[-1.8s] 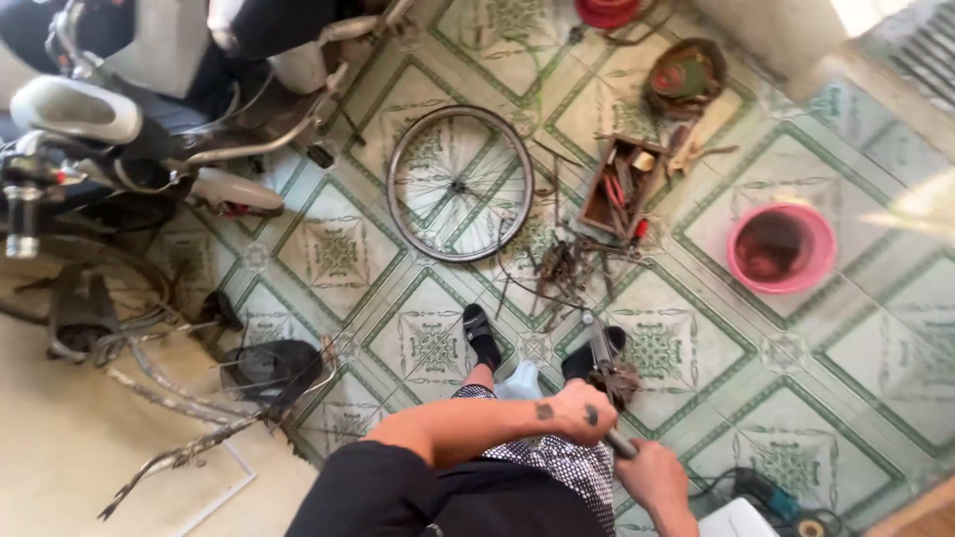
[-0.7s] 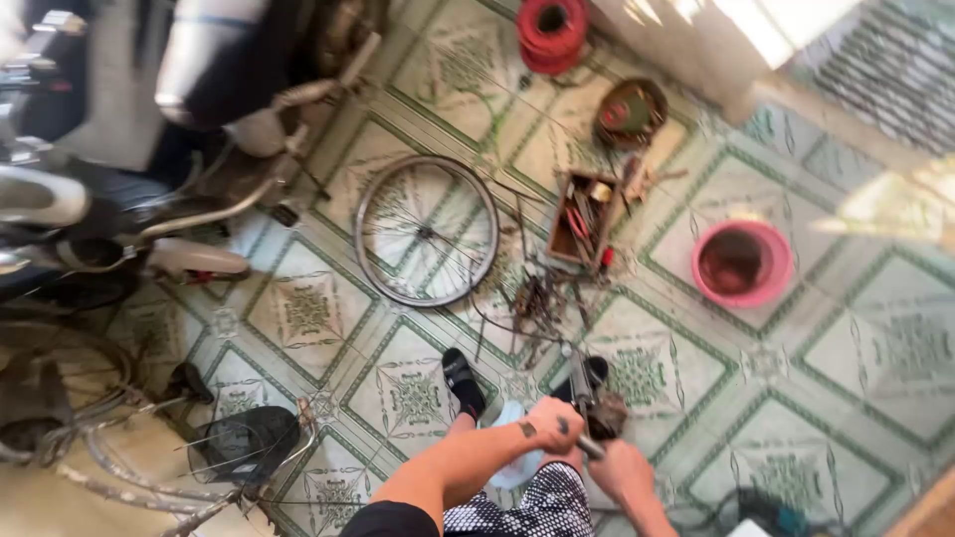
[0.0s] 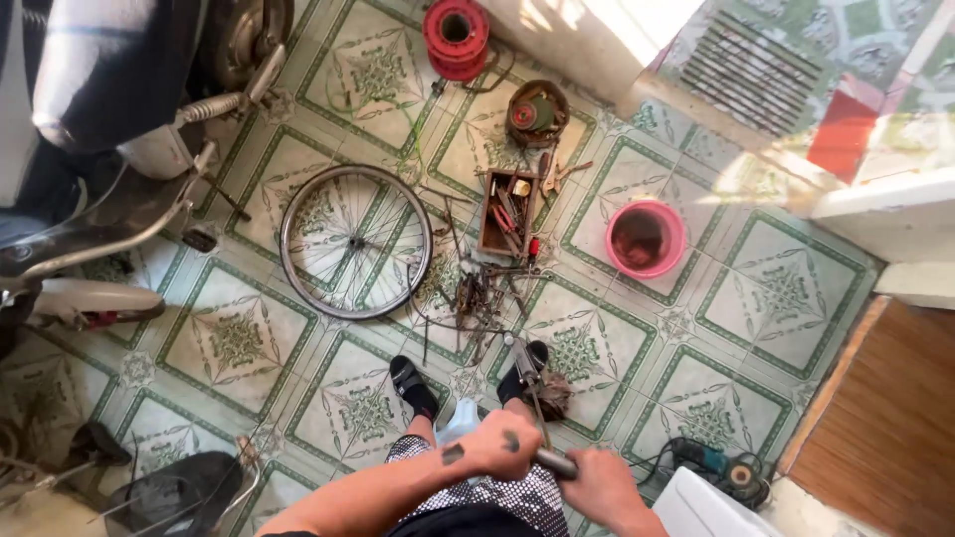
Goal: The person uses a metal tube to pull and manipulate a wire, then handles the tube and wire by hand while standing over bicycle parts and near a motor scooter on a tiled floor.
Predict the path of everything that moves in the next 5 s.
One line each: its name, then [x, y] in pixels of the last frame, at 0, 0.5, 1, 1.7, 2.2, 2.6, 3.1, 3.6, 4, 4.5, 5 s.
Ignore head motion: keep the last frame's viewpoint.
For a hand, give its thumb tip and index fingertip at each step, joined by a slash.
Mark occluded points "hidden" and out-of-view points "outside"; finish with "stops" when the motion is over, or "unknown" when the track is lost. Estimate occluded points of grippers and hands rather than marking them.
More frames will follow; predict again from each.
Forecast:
metal bicycle floor pump with T-handle: [549, 455] [530, 393] [555, 453] [532, 378] [554, 410] [532, 390] [535, 445] [512, 391] [524, 417] [525, 400] [555, 406]
left hand: [519, 453]/[521, 449] [513, 392]/[511, 391] [528, 444]/[530, 439] [518, 382]/[515, 385] [535, 407]/[535, 406] [513, 392]/[509, 393] [518, 432]/[521, 425] [498, 383]/[500, 381] [509, 410]/[514, 403] [509, 396]/[508, 397] [539, 417]/[535, 411]
right hand: [561, 473]/[564, 467] [531, 397]/[545, 399] [554, 455]/[564, 456] [542, 388]/[543, 384] [565, 430]/[565, 419] [540, 408]/[551, 406] [555, 461]/[555, 449] [525, 403]/[532, 400] [548, 437]/[546, 424] [530, 414]/[548, 415] [568, 417]/[574, 416]

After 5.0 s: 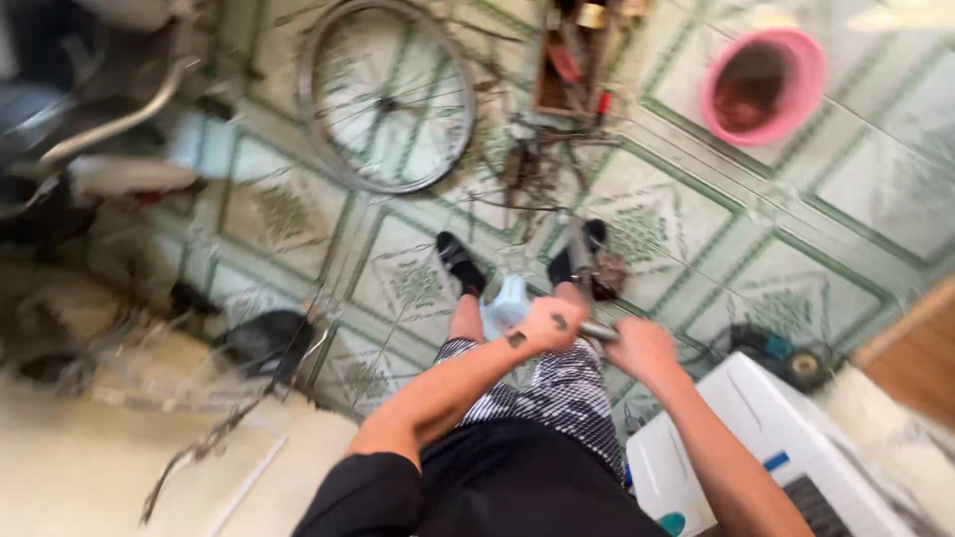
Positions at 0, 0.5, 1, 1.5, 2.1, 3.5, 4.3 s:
metal bicycle floor pump with T-handle: [594, 327] [596, 329] [606, 321] [596, 314] [625, 353] [599, 338] [608, 391]
left hand: [575, 337]/[570, 329] [574, 328]/[573, 326] [586, 315]/[585, 316] [577, 321]/[573, 319] [593, 359]/[592, 353] [575, 344]/[573, 340] [571, 386]/[578, 375]
right hand: [608, 342]/[615, 339] [594, 340]/[604, 332] [601, 330]/[617, 324] [597, 330]/[609, 328] [621, 345]/[630, 331] [605, 357]/[610, 350] [607, 404]/[616, 397]

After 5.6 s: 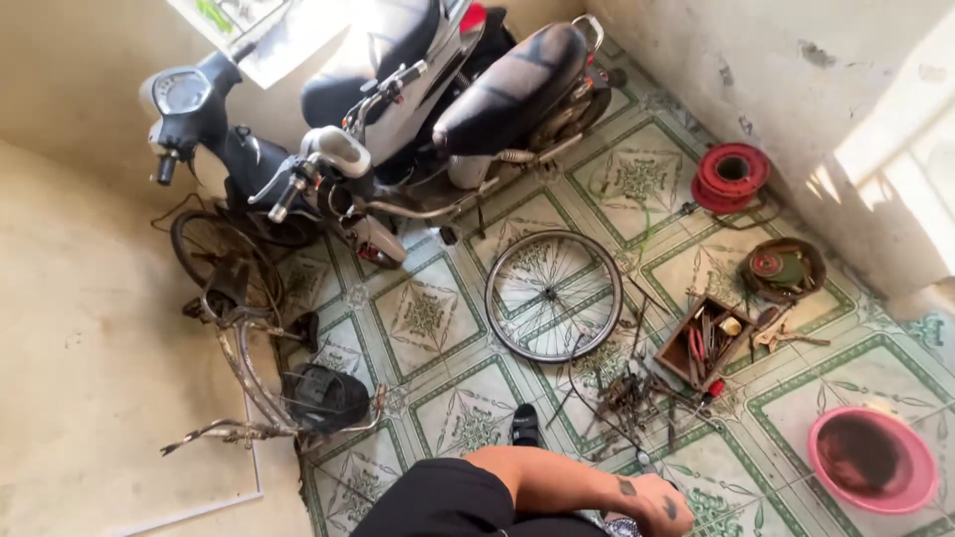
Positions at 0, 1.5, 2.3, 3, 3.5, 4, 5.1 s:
metal bicycle floor pump with T-handle: [646, 465] [613, 466] [635, 495] [615, 462] [627, 478] [624, 458] [641, 454]
left hand: [663, 532]/[664, 526] [595, 456]/[593, 457] [611, 475]/[620, 484] [593, 450]/[589, 449] [607, 458]/[609, 454] [608, 446]/[602, 446] [615, 457]/[612, 456]
right hand: [662, 531]/[674, 528] [619, 488]/[628, 492] [644, 530]/[641, 515] [617, 484]/[626, 486] [635, 507]/[636, 506] [625, 475]/[634, 483] [643, 480]/[652, 484]

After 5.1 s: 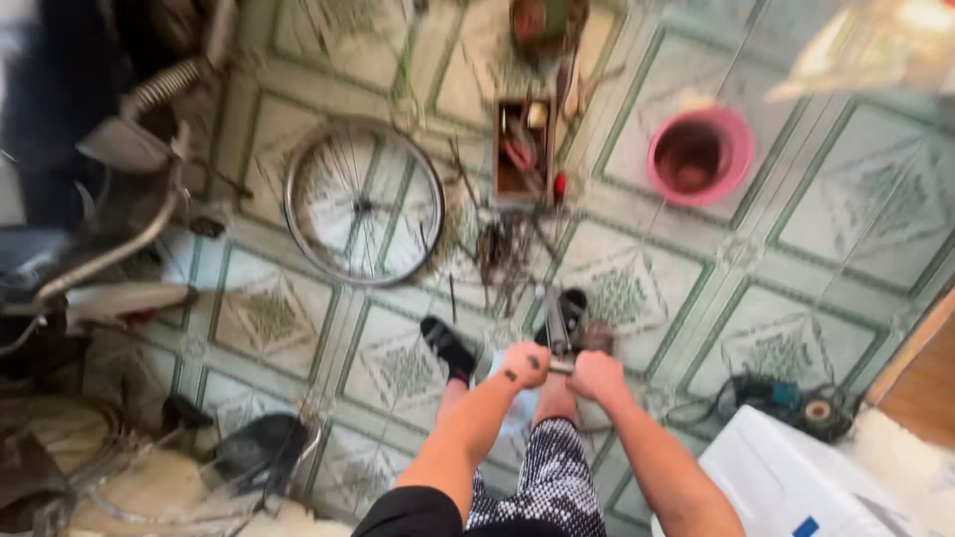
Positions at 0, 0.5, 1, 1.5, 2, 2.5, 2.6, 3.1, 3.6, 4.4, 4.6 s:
metal bicycle floor pump with T-handle: [561, 359] [605, 417] [595, 407] [576, 386] [605, 401] [574, 358] [575, 371] [600, 437] [564, 363] [543, 405] [538, 382]
left hand: [543, 377]/[540, 376] [575, 416]/[569, 408] [571, 404]/[568, 403] [557, 400]/[556, 397] [580, 413]/[577, 413] [557, 367]/[557, 369] [558, 373]/[559, 371] [573, 437]/[570, 435] [545, 366]/[542, 368] [525, 411]/[522, 406] [519, 379]/[518, 379]
right hand: [575, 389]/[585, 383] [623, 434]/[626, 425] unknown

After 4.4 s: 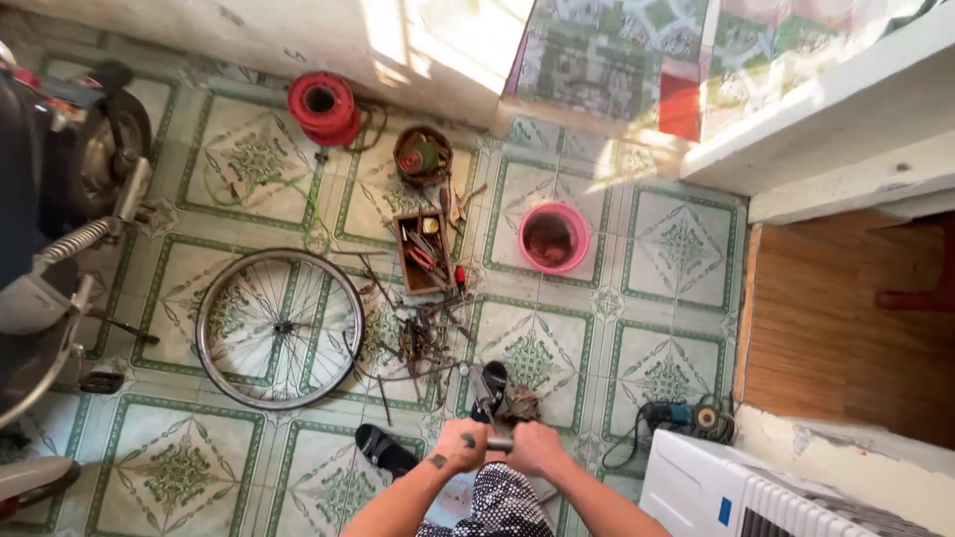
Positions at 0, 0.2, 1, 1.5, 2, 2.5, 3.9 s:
metal bicycle floor pump with T-handle: [498, 439] [490, 422] [521, 448] [521, 402] [575, 406] [541, 405] [514, 386]
left hand: [484, 450]/[481, 446] [472, 426]/[471, 427] [495, 448]/[496, 445] [503, 412]/[501, 413] [555, 402]/[552, 395] [532, 414]/[528, 413] [498, 396]/[498, 398]
right hand: [512, 453]/[522, 447] [507, 438]/[514, 429] [539, 453]/[540, 446] [528, 411]/[540, 407] [557, 410]/[552, 390] [539, 415]/[548, 402] [521, 394]/[527, 390]

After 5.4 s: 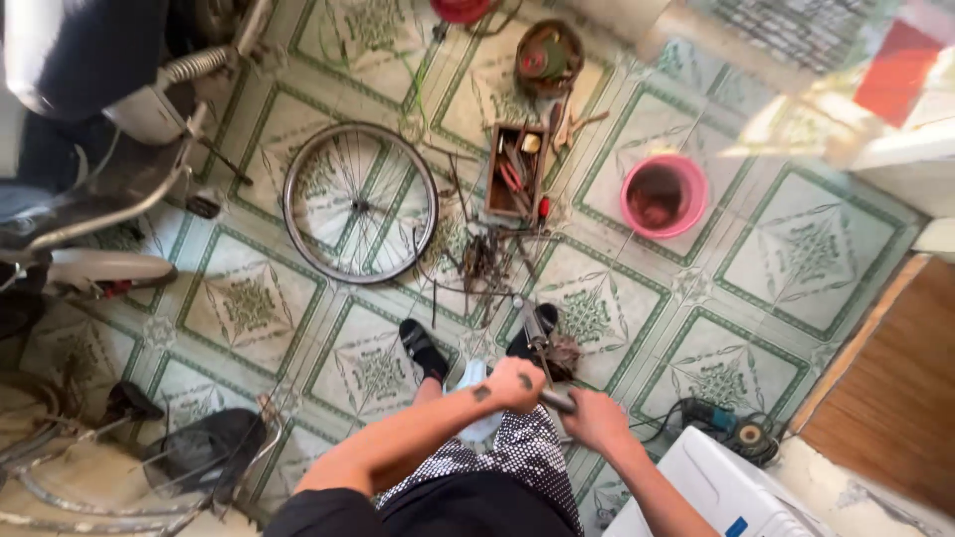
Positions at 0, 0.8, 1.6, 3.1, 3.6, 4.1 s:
metal bicycle floor pump with T-handle: [555, 397] [537, 354] [536, 396] [528, 358] [545, 450] [511, 359]
left hand: [528, 397]/[527, 389] [518, 369]/[518, 367] [513, 396]/[509, 393] [511, 366]/[509, 369] [511, 441]/[519, 436] [494, 360]/[493, 361]
right hand: [568, 410]/[572, 404] [542, 368]/[557, 366] [544, 411]/[554, 407] [536, 374]/[543, 370] [547, 453]/[557, 450] [518, 368]/[523, 364]

